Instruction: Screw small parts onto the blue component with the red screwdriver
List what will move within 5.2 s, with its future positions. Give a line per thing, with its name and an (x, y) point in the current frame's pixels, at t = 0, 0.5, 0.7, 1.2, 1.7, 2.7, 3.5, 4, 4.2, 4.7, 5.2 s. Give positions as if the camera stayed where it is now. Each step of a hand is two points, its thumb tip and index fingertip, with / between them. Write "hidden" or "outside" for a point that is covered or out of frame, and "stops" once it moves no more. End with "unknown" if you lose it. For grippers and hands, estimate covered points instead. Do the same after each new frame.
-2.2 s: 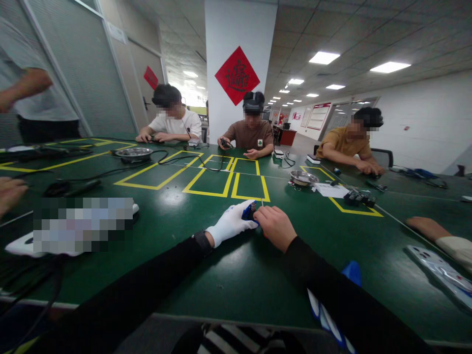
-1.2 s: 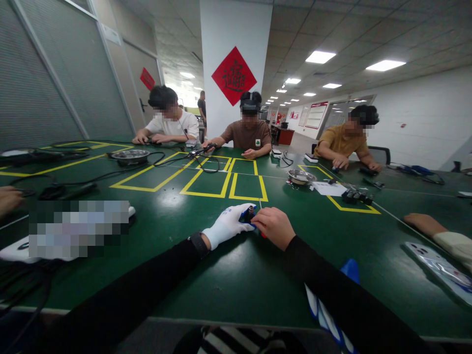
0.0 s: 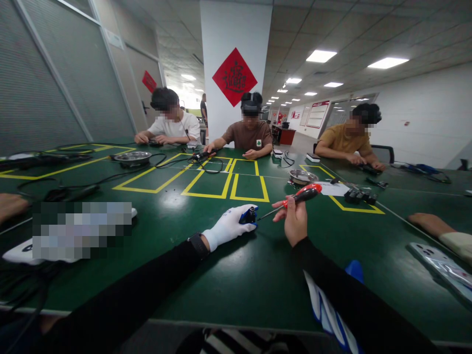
red and black screwdriver: (295, 199) (293, 206) (293, 208) (294, 205) (292, 201) (284, 191) (285, 191) (292, 205) (295, 200) stops
left hand: (255, 226)/(258, 208) (255, 227)/(258, 208) (255, 227)/(258, 209) (256, 227)/(258, 209) (256, 224)/(258, 214) (255, 224)/(256, 215) (256, 224)/(256, 216) (256, 224)/(256, 217) (258, 226)/(258, 218) (258, 226)/(259, 219) (257, 230)/(260, 215)
right hand: (292, 197)/(288, 198) (277, 211)/(274, 206) (277, 211)/(271, 209) (278, 210)/(272, 207) (274, 205)/(278, 203) (272, 205)/(270, 197) (271, 205)/(272, 200) (268, 209)/(274, 208) (277, 204)/(277, 195) (280, 203)/(279, 195) (273, 209)/(275, 205)

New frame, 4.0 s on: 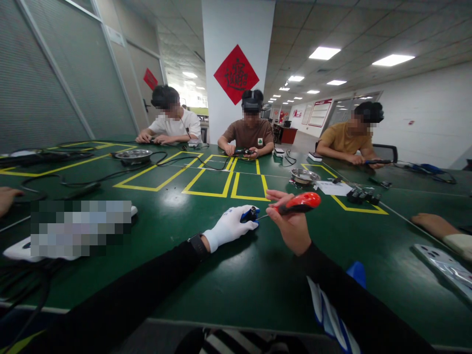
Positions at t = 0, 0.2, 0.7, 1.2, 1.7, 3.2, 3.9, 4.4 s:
red and black screwdriver: (295, 205) (298, 199) (297, 197) (298, 199) (299, 199) (304, 205) (318, 204) (291, 214)
small dark component: (251, 214) (254, 217) (253, 217) (253, 217) (253, 218) (253, 216) (252, 217) (238, 200)
left hand: (258, 224)/(257, 216) (259, 226)/(260, 217) (260, 226)/(260, 218) (259, 229)/(262, 214) (259, 229)/(261, 216) (258, 224)/(259, 218) (260, 230)/(254, 197) (249, 206)/(244, 201)
right hand: (270, 209)/(276, 208) (279, 203)/(280, 194) (283, 203)/(282, 194) (275, 209)/(277, 204) (277, 208)/(278, 205) (282, 205)/(279, 206) (308, 200)/(300, 203) (274, 204)/(276, 208)

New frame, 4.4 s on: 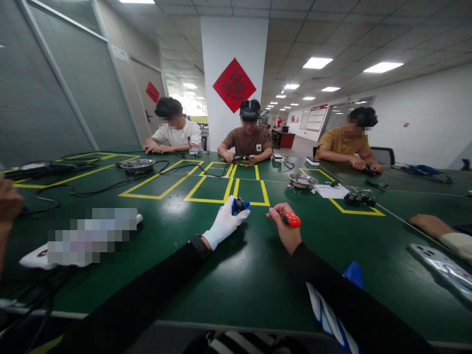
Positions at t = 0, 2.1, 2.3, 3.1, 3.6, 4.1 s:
small dark component: (238, 206) (181, 184) (206, 185) (257, 230) stops
left hand: (249, 211)/(244, 206) (189, 182)/(185, 177) (212, 191)/(209, 188) (247, 217)/(244, 195) (218, 197)/(212, 191) (214, 191)/(199, 187)

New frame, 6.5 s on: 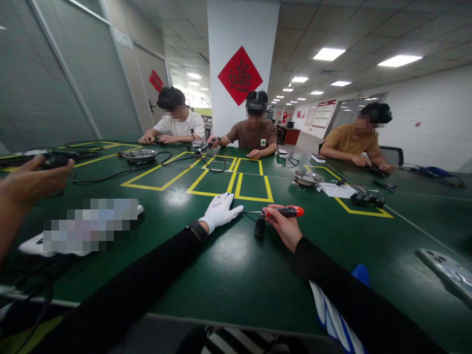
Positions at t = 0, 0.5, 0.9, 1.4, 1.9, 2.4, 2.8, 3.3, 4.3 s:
red and black screwdriver: (282, 211) (287, 210) (292, 210) (275, 229) (278, 240) stops
small dark component: (260, 227) (260, 227) (260, 227) (260, 227) (260, 227) (258, 219) (258, 222) (258, 222) (254, 217)
left hand: (242, 209)/(233, 196) (239, 203)/(239, 194) (244, 204)/(246, 210) (242, 198)/(248, 206) (242, 198)/(248, 200) (245, 200)/(250, 201) (256, 208)/(260, 211) (252, 209)/(254, 192) (260, 229)/(258, 218)
right hand: (269, 209)/(270, 207) (275, 206)/(276, 206) (280, 204)/(279, 206) (273, 222)/(266, 223) (265, 222)/(265, 210) (257, 225)/(258, 210) (260, 220)/(260, 218) (268, 214)/(269, 215) (261, 222)/(262, 225)

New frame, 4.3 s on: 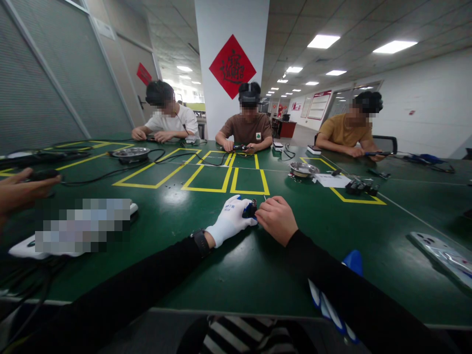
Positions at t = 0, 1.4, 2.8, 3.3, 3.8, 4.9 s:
red and black screwdriver: (265, 199) (271, 227) (295, 192) (289, 185) (289, 189) (288, 184)
left hand: (257, 221)/(254, 210) (255, 221)/(255, 199) (256, 219)/(256, 210) (258, 215)/(254, 216) stops
right hand: (257, 214)/(259, 217) (275, 218)/(264, 222) (276, 202)/(275, 197) (273, 196)/(275, 190) (270, 193)/(272, 184) (272, 197)/(273, 186)

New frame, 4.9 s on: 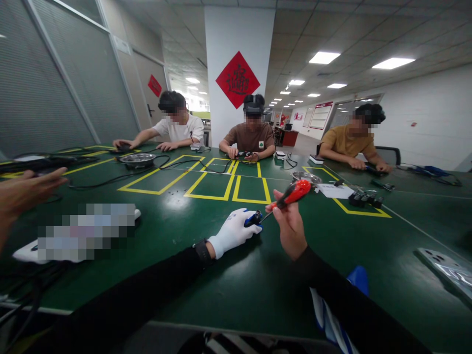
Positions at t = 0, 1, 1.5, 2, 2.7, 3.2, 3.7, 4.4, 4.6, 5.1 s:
red and black screwdriver: (291, 196) (298, 199) (298, 196) (298, 205) (287, 206) (298, 211) (302, 224) (310, 227) (329, 226) (314, 215)
left hand: (261, 227)/(257, 227) (259, 231)/(259, 223) (261, 228)/(257, 229) (260, 229)/(258, 226) (260, 228)/(259, 224) (260, 228)/(258, 227) (258, 228)/(257, 224) (259, 227)/(259, 222) (260, 231)/(257, 207) (256, 232)/(257, 205)
right hand: (274, 209)/(275, 197) (277, 210)/(276, 204) (278, 205)/(279, 199) (277, 209)/(278, 201) (269, 215)/(267, 209) (273, 211)/(274, 215) (271, 215)/(267, 225) (281, 212)/(275, 226) (307, 207)/(295, 219) (300, 204)/(290, 212)

